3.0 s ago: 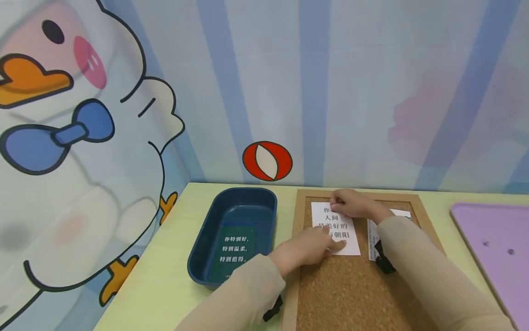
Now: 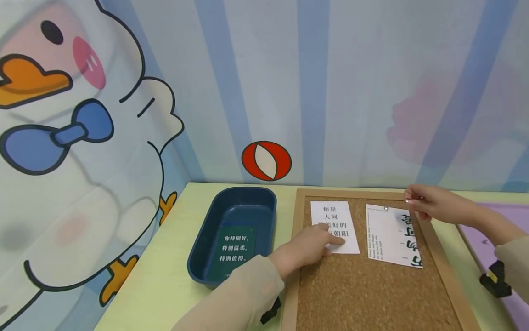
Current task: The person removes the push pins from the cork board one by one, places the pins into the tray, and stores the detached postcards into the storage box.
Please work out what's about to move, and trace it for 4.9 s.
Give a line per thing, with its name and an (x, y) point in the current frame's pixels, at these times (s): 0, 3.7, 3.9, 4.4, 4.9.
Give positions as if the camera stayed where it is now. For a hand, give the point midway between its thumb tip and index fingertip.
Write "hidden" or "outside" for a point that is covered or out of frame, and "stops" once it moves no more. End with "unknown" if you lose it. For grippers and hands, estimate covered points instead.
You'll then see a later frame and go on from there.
small metallic push pin: (407, 201) hidden (490, 254) stops
left hand: (330, 240) (331, 240) (330, 239) (323, 233) (293, 221)

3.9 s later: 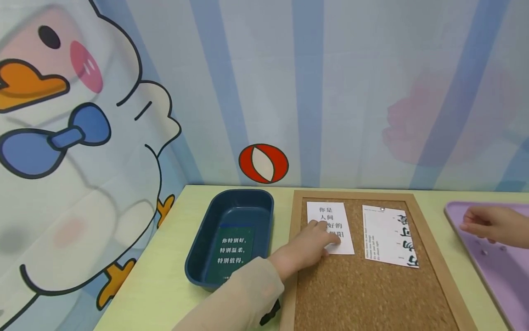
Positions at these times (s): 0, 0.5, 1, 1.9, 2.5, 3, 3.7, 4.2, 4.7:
left hand: (328, 240) (320, 234) (290, 222) (223, 225) (199, 229) (199, 230) (203, 231) stops
right hand: (447, 222) (432, 218) (413, 208) (374, 209) (352, 215) (341, 217) (331, 222) stops

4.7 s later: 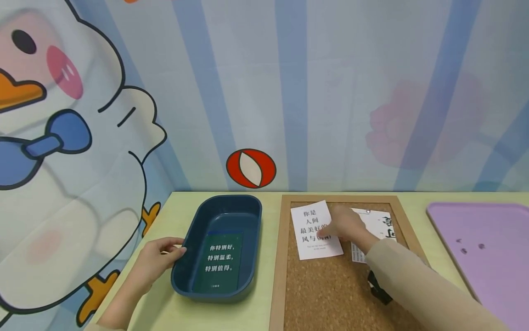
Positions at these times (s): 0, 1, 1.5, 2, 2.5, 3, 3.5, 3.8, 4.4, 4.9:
white postcard with four lines of black Chinese text: (316, 230) (315, 228) (319, 222) (313, 217) (302, 217) (288, 215) (270, 218) (259, 219) (235, 226) (220, 231)
right hand: (319, 226) (323, 220) (326, 214) (322, 211) (313, 212) (299, 211) (284, 212) (275, 213) (254, 217) (239, 221)

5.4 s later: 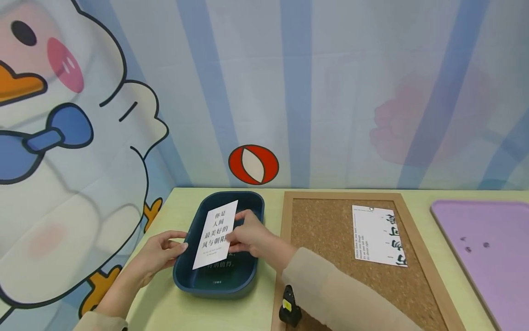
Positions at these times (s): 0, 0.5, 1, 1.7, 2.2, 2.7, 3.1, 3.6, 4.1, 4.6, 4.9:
white postcard with four lines of black Chinese text: (215, 234) (212, 243) (213, 246) (213, 247) (219, 253) stops
left hand: (194, 235) (193, 235) (194, 235) (194, 234) (194, 234) (194, 234) (192, 231) (192, 226) (219, 226) (254, 236) (279, 241)
right hand: (232, 221) (227, 228) (228, 232) (229, 232) (231, 238) (245, 239) (258, 236) (278, 234) (300, 234) (327, 231) (343, 230)

